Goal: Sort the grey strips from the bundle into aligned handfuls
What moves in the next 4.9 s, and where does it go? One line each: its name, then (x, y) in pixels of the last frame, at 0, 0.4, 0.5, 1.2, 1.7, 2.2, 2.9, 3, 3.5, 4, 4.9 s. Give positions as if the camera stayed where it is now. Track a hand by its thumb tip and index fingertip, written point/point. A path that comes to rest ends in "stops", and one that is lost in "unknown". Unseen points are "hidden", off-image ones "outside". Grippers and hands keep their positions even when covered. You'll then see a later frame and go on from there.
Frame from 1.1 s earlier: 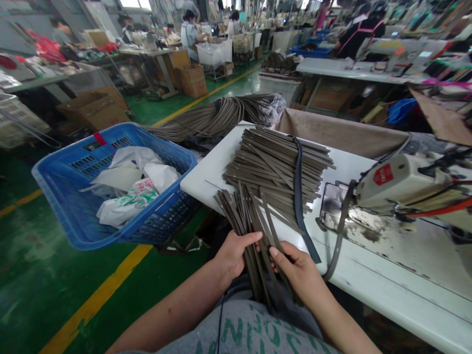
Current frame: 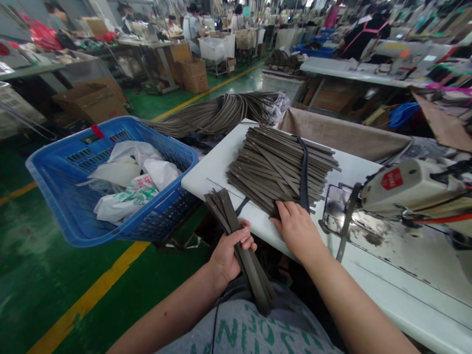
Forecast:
handful of grey strips: (240, 248) (243, 245) (242, 244) (245, 244) (250, 245) (247, 245) (251, 246) (250, 246) (252, 247) (251, 247) (245, 247)
left hand: (249, 230)/(248, 225) (249, 225)/(247, 221) (250, 224)/(248, 221) (255, 227)/(256, 229) (257, 230)/(254, 227) (258, 232)/(255, 226) (263, 235)/(260, 231) (263, 235)/(259, 232) (265, 234)/(261, 234) (261, 232)/(260, 231) (253, 230)/(250, 227)
right hand: (274, 217)/(277, 203) (278, 213)/(278, 212) (279, 212)/(279, 213) (265, 242)/(261, 243) (269, 246)/(265, 245) (268, 251)/(264, 245) (272, 246)/(266, 246) (273, 246)/(266, 245) (268, 251)/(264, 257) (264, 252)/(264, 264) (277, 215)/(276, 213)

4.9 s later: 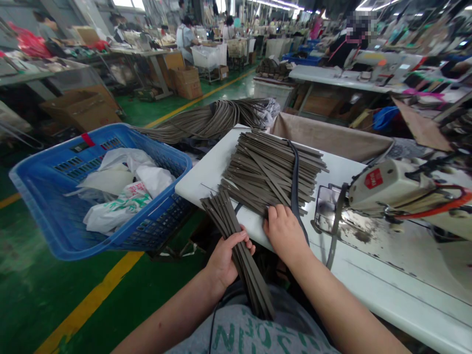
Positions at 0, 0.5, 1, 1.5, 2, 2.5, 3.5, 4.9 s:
right hand: (270, 218)/(269, 216) (274, 216)/(272, 212) (262, 238)/(262, 239) (258, 247)/(259, 256) (258, 245)/(251, 250) (256, 251)/(252, 257) (275, 221)/(273, 214) (261, 239)/(258, 241)

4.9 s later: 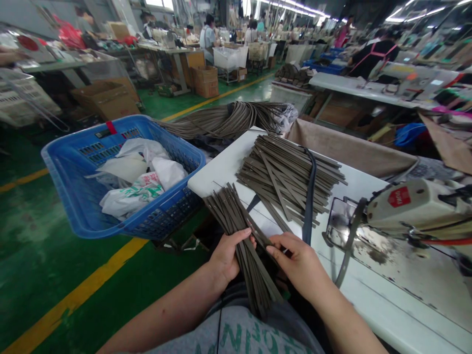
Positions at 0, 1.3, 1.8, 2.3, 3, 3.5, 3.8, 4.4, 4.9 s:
left hand: (251, 229)/(249, 229) (251, 229)/(251, 222) (257, 225)/(258, 223) (256, 228)/(255, 226) (256, 225)/(256, 222) (254, 228)/(251, 227) (254, 230)/(250, 226) (254, 226)/(255, 221) (252, 229)/(250, 224)
right hand: (272, 244)/(267, 245) (278, 234)/(275, 236) (279, 241)/(279, 242) (278, 210)/(278, 202) (274, 256)/(265, 251) (283, 220)/(282, 209) (285, 223)/(282, 217) (276, 239)/(269, 235) (286, 213)/(284, 203)

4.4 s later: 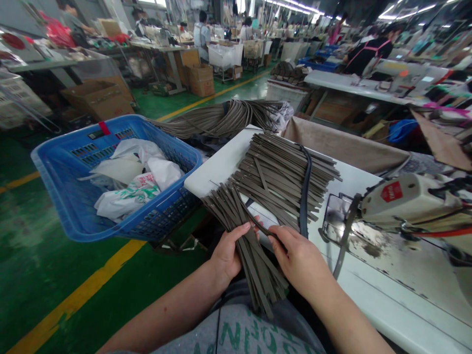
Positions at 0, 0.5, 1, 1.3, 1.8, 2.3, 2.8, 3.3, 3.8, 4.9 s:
right hand: (273, 237)/(266, 232) (283, 210)/(281, 201) (286, 204)/(283, 200) (277, 209)/(281, 205) (281, 206)/(279, 203) (268, 208)/(273, 197) (273, 208)/(272, 208) (280, 204)/(277, 201) (277, 220)/(279, 215) (271, 244)/(261, 229)

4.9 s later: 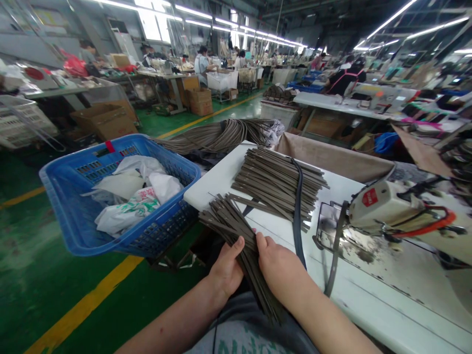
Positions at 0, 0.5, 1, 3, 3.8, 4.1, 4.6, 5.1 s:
handful of grey strips: (245, 251) (236, 252) (339, 330) hidden hidden hidden hidden hidden
left hand: (243, 236)/(247, 232) (244, 240)/(240, 231) (333, 302)/(345, 306) unknown
right hand: (266, 252)/(257, 238) (255, 285)/(252, 250) unknown

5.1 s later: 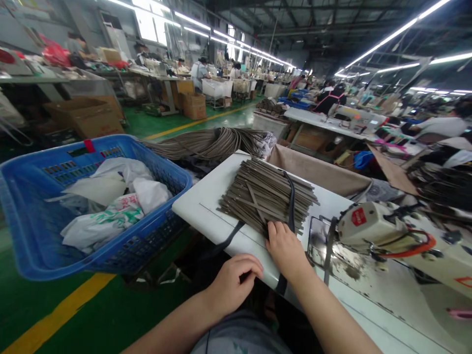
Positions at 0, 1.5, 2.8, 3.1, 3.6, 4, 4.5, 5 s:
handful of grey strips: hidden (254, 244) (247, 255) (246, 254) (244, 252) (245, 251) (241, 255) (235, 250)
left hand: (253, 275)/(263, 280) (259, 247)/(256, 247) (252, 242)/(251, 252) (258, 246)/(253, 250) (254, 245)/(252, 246) (259, 245)/(253, 247) (256, 243)/(250, 249) (246, 241)/(245, 244)
right hand: (272, 238)/(267, 229) (263, 247)/(262, 249) (261, 250)/(262, 249) (254, 253)/(257, 250) (259, 245)/(261, 258) (253, 254)/(259, 262) (254, 254)/(256, 266) (269, 250)/(266, 249)

